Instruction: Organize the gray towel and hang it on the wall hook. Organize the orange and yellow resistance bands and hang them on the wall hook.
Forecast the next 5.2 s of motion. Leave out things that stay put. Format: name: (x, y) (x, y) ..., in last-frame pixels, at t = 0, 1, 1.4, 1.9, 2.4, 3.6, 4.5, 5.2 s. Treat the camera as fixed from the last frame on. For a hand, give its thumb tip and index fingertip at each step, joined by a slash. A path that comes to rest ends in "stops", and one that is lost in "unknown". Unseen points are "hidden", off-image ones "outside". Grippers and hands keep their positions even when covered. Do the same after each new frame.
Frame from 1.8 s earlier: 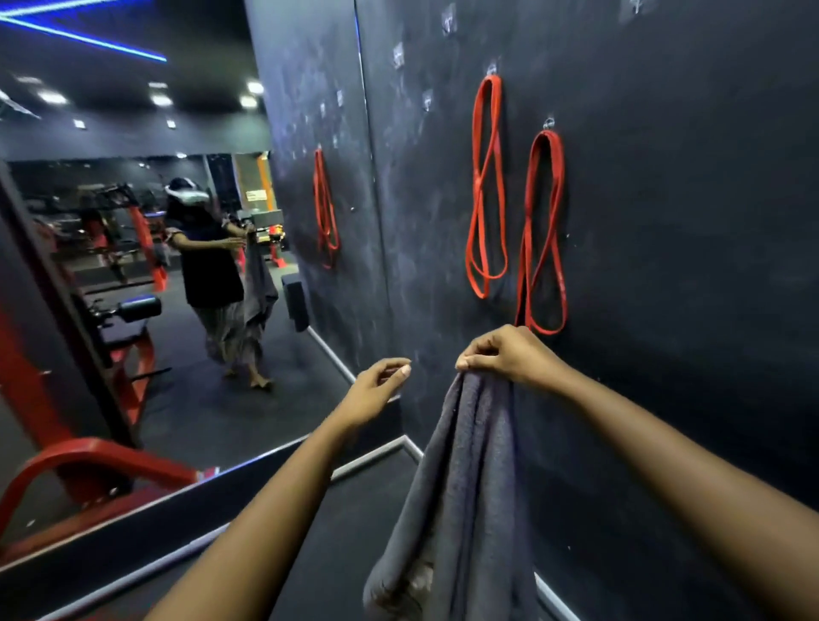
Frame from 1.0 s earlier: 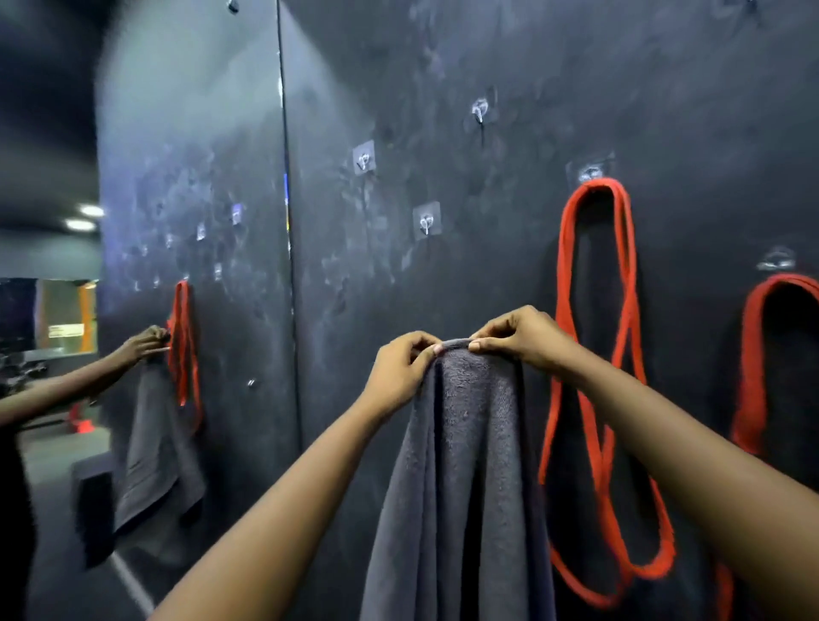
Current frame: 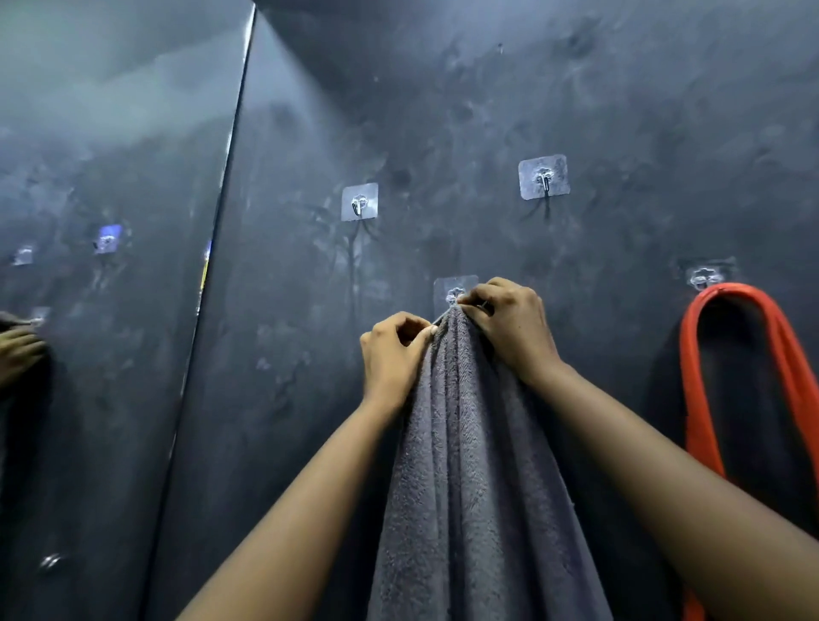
gray towel: (473, 499) outside outside outside hidden hidden hidden hidden
left hand: (432, 325)/(432, 328) (400, 572)/(394, 584) outside unknown
right hand: (461, 303)/(460, 301) (507, 546)/(512, 566) outside unknown

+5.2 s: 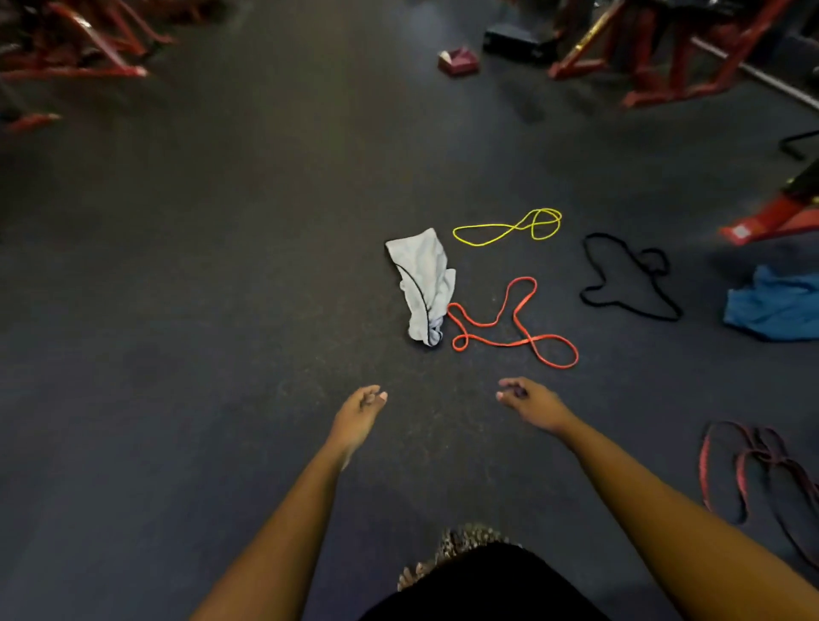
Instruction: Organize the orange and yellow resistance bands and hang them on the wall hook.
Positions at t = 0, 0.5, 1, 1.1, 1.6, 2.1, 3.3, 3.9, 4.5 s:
orange resistance band: (514, 327) (514, 327) (514, 327) (509, 326) (505, 225) (497, 153) (539, 132) (506, 89) (502, 173)
left hand: (385, 395)/(382, 389) (416, 276)/(416, 279) (450, 311)/(453, 308) (453, 309)/(457, 305) (499, 216)/(515, 205) (519, 127)/(517, 131) (521, 101)/(515, 104) (519, 72)/(519, 71) (486, 165)/(486, 164)
right hand: (498, 397)/(500, 388) (463, 298)/(467, 304) (461, 338)/(472, 344) (464, 337)/(469, 343) (497, 205)/(499, 208) (544, 44)/(537, 45) (576, 107)/(573, 107) (535, 67)/(537, 63) (506, 185)/(502, 189)

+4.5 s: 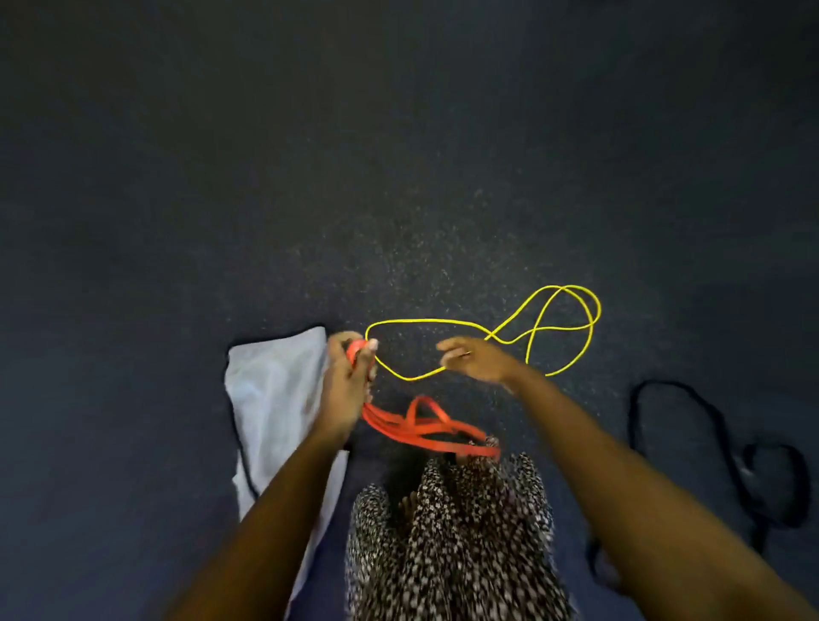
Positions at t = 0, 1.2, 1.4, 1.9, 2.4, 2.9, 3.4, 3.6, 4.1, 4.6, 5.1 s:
orange resistance band: (412, 420) (381, 158) hidden (472, 561) outside hidden (16, 528) outside hidden hidden hidden
yellow resistance band: (499, 333) (674, 297) hidden hidden (200, 304) hidden (570, 406) (649, 485) hidden hidden hidden
left hand: (379, 343)/(378, 350) (417, 204)/(366, 162) unknown
right hand: (451, 363)/(448, 350) (603, 167)/(618, 202) unknown

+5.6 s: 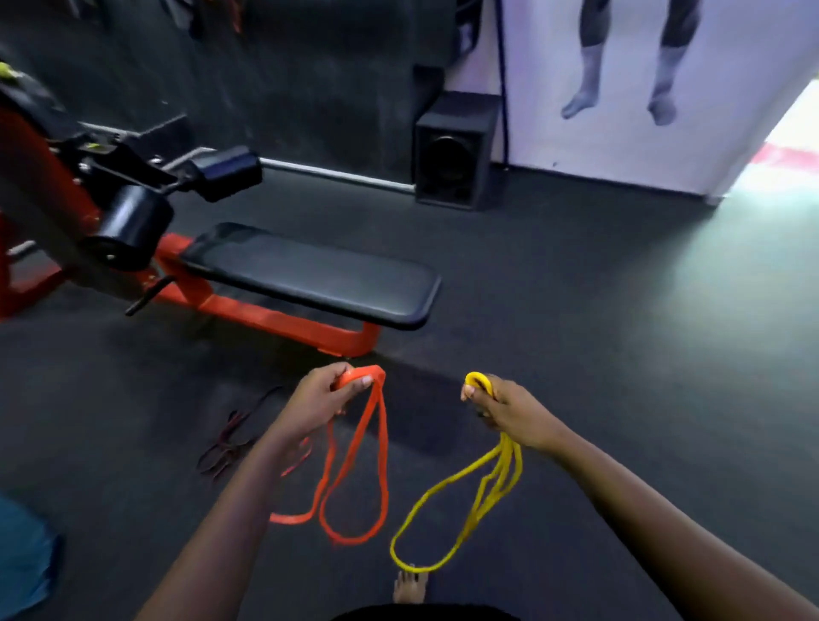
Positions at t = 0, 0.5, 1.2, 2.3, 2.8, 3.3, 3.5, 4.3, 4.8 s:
orange resistance band: (346, 455) (521, 306) (473, 182) (316, 82) (238, 35) (234, 9) outside outside outside
yellow resistance band: (473, 480) (637, 325) (551, 131) (335, 48) (266, 11) outside outside outside outside
left hand: (375, 377)/(362, 389) (539, 237)/(533, 240) (485, 110)/(481, 117) (303, 31)/(300, 30) outside outside outside outside outside
right hand: (471, 383)/(472, 397) (619, 281)/(618, 292) (526, 107)/(529, 110) (308, 28)/(312, 34) outside outside outside outside outside

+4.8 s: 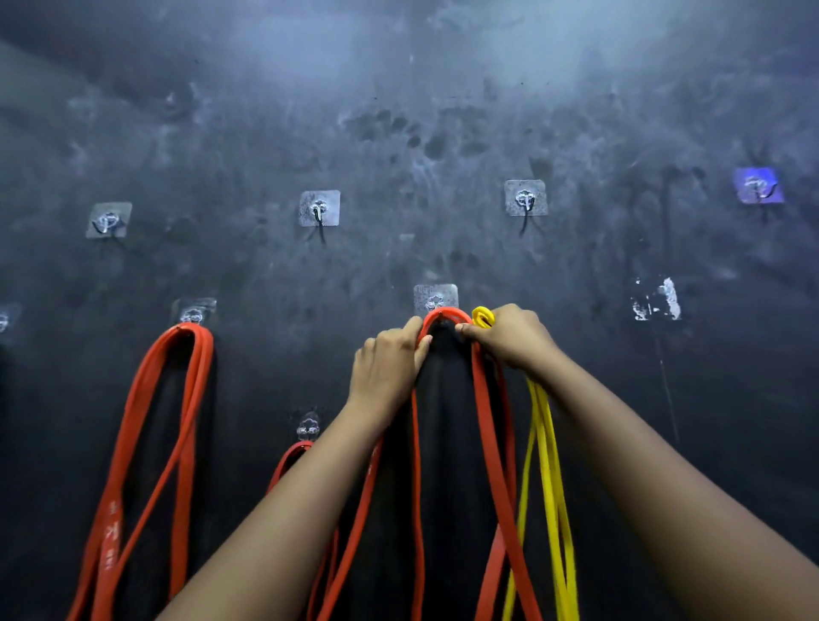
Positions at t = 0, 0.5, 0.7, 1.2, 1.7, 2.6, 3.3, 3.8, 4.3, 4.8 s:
orange resistance band: (442, 455) (440, 481) (441, 518) (439, 496) stops
yellow resistance band: (540, 474) (562, 512) (565, 562) outside outside (580, 394) (505, 315) (495, 349) (494, 433) (494, 433)
left hand: (430, 331)/(410, 332) (421, 361)/(399, 354) (420, 368)/(411, 363) outside outside (604, 283)/(622, 292) (493, 208)/(488, 202) (521, 251)/(510, 233) (613, 414)/(584, 377) unknown
right hand: (454, 322)/(489, 342) (451, 339)/(502, 357) (469, 356)/(499, 374) outside outside (693, 270)/(674, 266) (550, 200)/(548, 195) (559, 241)/(554, 221) (615, 384)/(597, 361) unknown

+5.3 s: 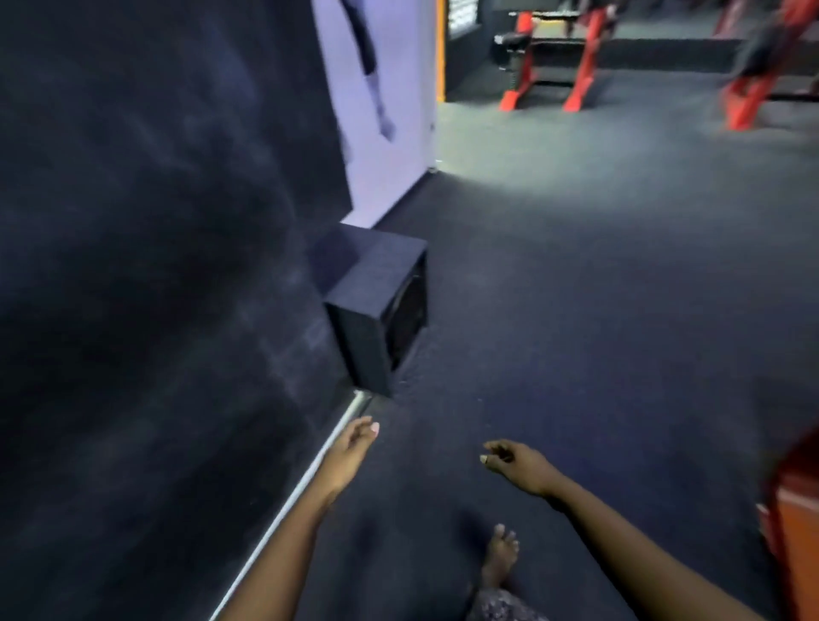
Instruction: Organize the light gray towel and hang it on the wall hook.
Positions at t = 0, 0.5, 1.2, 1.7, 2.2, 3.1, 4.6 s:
left hand: (376, 430)/(376, 421) (543, 304)/(542, 306) (702, 179)/(698, 186) (813, 176)/(807, 183) outside outside outside
right hand: (478, 460)/(483, 449) (667, 396)/(667, 406) (761, 237)/(760, 244) outside outside outside outside

